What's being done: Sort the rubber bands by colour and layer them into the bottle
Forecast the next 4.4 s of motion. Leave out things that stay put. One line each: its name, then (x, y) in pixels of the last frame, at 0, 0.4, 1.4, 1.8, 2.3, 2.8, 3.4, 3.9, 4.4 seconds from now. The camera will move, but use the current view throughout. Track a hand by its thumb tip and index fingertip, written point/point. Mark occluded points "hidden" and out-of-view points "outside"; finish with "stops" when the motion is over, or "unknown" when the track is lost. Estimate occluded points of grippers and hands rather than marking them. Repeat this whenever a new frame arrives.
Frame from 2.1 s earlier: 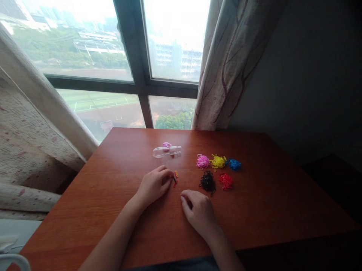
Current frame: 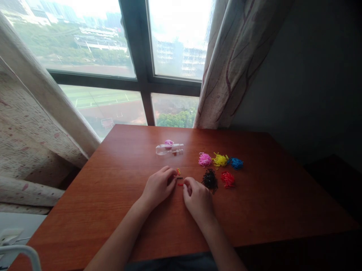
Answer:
red rubber band: (181, 184) (181, 184) (231, 183) hidden hidden hidden hidden hidden hidden
black rubber band: (180, 178) (180, 178) (180, 178) (180, 178) (180, 177) (188, 178) (202, 169) hidden hidden
left hand: (174, 178)/(177, 178) (174, 178)/(177, 178) (175, 178)/(178, 179) (174, 177)/(177, 177) (175, 178)/(177, 180) (182, 179)/(184, 181) (198, 172)/(200, 173) (171, 171)/(172, 171) (172, 171)/(173, 173)
right hand: (187, 186)/(184, 185) (186, 186)/(184, 189) (234, 183)/(234, 183) (214, 188)/(212, 188) (192, 194)/(189, 195) (192, 194)/(188, 196) (193, 194)/(188, 196) (184, 185)/(182, 186) (185, 177)/(182, 176)

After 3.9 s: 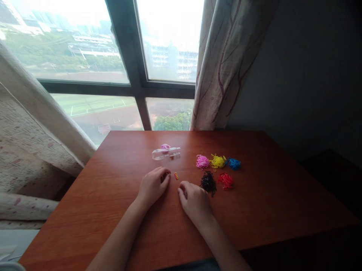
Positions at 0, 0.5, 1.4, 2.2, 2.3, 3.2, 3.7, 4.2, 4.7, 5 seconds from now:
yellow rubber band: (176, 175) (176, 175) (175, 178) (222, 162) (223, 161) hidden hidden hidden hidden hidden
red rubber band: (173, 176) (173, 176) (171, 177) (172, 177) (172, 177) (171, 177) (174, 178) (189, 176) (230, 170) hidden
left hand: (168, 176)/(170, 176) (169, 177)/(170, 178) (168, 177)/(170, 178) (169, 177)/(171, 179) (169, 177)/(171, 179) (168, 175)/(171, 174) (170, 177)/(170, 179) (185, 176)/(186, 178) (227, 173)/(226, 175) (223, 173)/(224, 171)
right hand: (182, 190)/(180, 191) (183, 181)/(180, 181) (178, 179)/(177, 179) (223, 164)/(223, 166) (225, 163)/(225, 165) (213, 183)/(211, 184) (189, 212)/(185, 216) (190, 211)/(185, 213) stops

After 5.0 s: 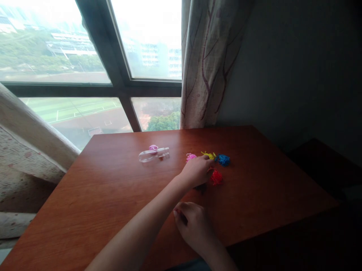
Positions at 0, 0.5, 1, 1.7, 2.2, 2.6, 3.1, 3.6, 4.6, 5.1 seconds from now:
left hand: (212, 171)/(213, 169) (174, 177)/(177, 179) (169, 186)/(173, 187) stops
right hand: (179, 212)/(176, 216) (179, 214)/(174, 216) (178, 213)/(174, 215) (206, 151)/(200, 153) (217, 153)/(213, 152) (217, 154)/(211, 154) (218, 158)/(212, 155) (219, 158)/(215, 157) stops

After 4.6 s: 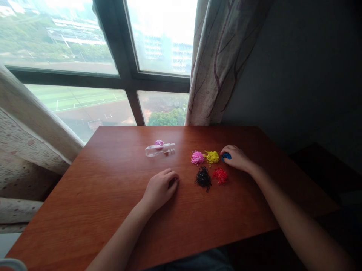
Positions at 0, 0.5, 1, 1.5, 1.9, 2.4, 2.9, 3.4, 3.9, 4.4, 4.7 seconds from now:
clear plastic bottle: (160, 150) (160, 150) (160, 150) (160, 150) (160, 150) (160, 150) (162, 150) (164, 152) (171, 159) (172, 162) (172, 163)
left hand: (177, 180)/(179, 182) (176, 180)/(179, 182) (176, 180)/(179, 182) (176, 180)/(179, 182) (175, 181)/(178, 183) (169, 171)/(172, 170) (166, 155)/(162, 138) (167, 159)/(163, 141) (169, 163)/(169, 153) (171, 168)/(172, 157) (171, 168)/(172, 158)
right hand: (226, 158)/(221, 156) (224, 157)/(222, 156) (209, 162)/(205, 151) (208, 161)/(204, 150) (201, 154)/(199, 155) (176, 198)/(177, 207) (175, 198)/(176, 207) (174, 198)/(176, 206) (176, 200)/(176, 208) (247, 165)/(243, 162) (240, 162)/(236, 158)

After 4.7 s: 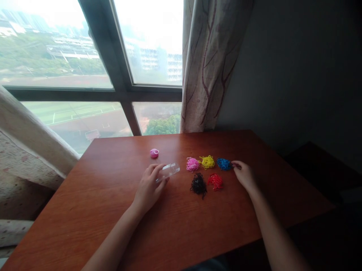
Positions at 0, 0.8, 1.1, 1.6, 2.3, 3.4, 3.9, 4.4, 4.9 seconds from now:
clear plastic bottle: (167, 172) (166, 172) (167, 174) (169, 175) (170, 176) (184, 187) (189, 189) (189, 186) (191, 184)
bunch of black rubber bands: (198, 184) (198, 184) (198, 184) (196, 185) hidden (207, 175) (208, 171) (205, 172) (204, 171)
left hand: (167, 177)/(167, 167) (168, 181)/(168, 173) (170, 183)/(169, 174) (171, 184)/(169, 175) (172, 184)/(170, 175) (182, 195)/(183, 185) (186, 196)/(187, 185) (187, 193)/(188, 182) (190, 192)/(192, 181)
right hand: (236, 167)/(231, 163) (199, 199)/(204, 181) (190, 194)/(195, 175) (187, 185)/(192, 175) (188, 182)/(192, 186) (214, 153)/(212, 167) (217, 151)/(211, 161) (215, 151)/(210, 166) (215, 153)/(209, 165)

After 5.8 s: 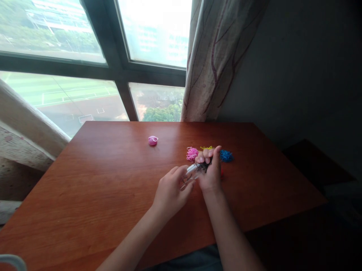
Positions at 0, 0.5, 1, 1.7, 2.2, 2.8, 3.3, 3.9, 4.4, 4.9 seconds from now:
bunch of black rubber bands: (204, 166) (204, 165) (205, 167) (203, 166) (202, 168) (200, 169) (197, 170) (196, 169) (191, 171) (187, 172)
left hand: (191, 181)/(192, 174) (190, 181)/(192, 171) (190, 181)/(193, 171) (190, 180)/(193, 170) (189, 181)/(191, 172) (187, 182)/(190, 172) (186, 182)/(189, 172) (185, 182)/(190, 172) (185, 181)/(189, 171) (188, 181)/(189, 165)
right hand: (221, 146)/(211, 158) (205, 155)/(205, 147) (206, 162)/(206, 156) (204, 161)/(208, 153) (212, 156)/(207, 161) (207, 155)/(205, 153) (203, 162)/(203, 156) (207, 158)/(207, 152) (204, 157)/(206, 157) (199, 161)/(197, 160)

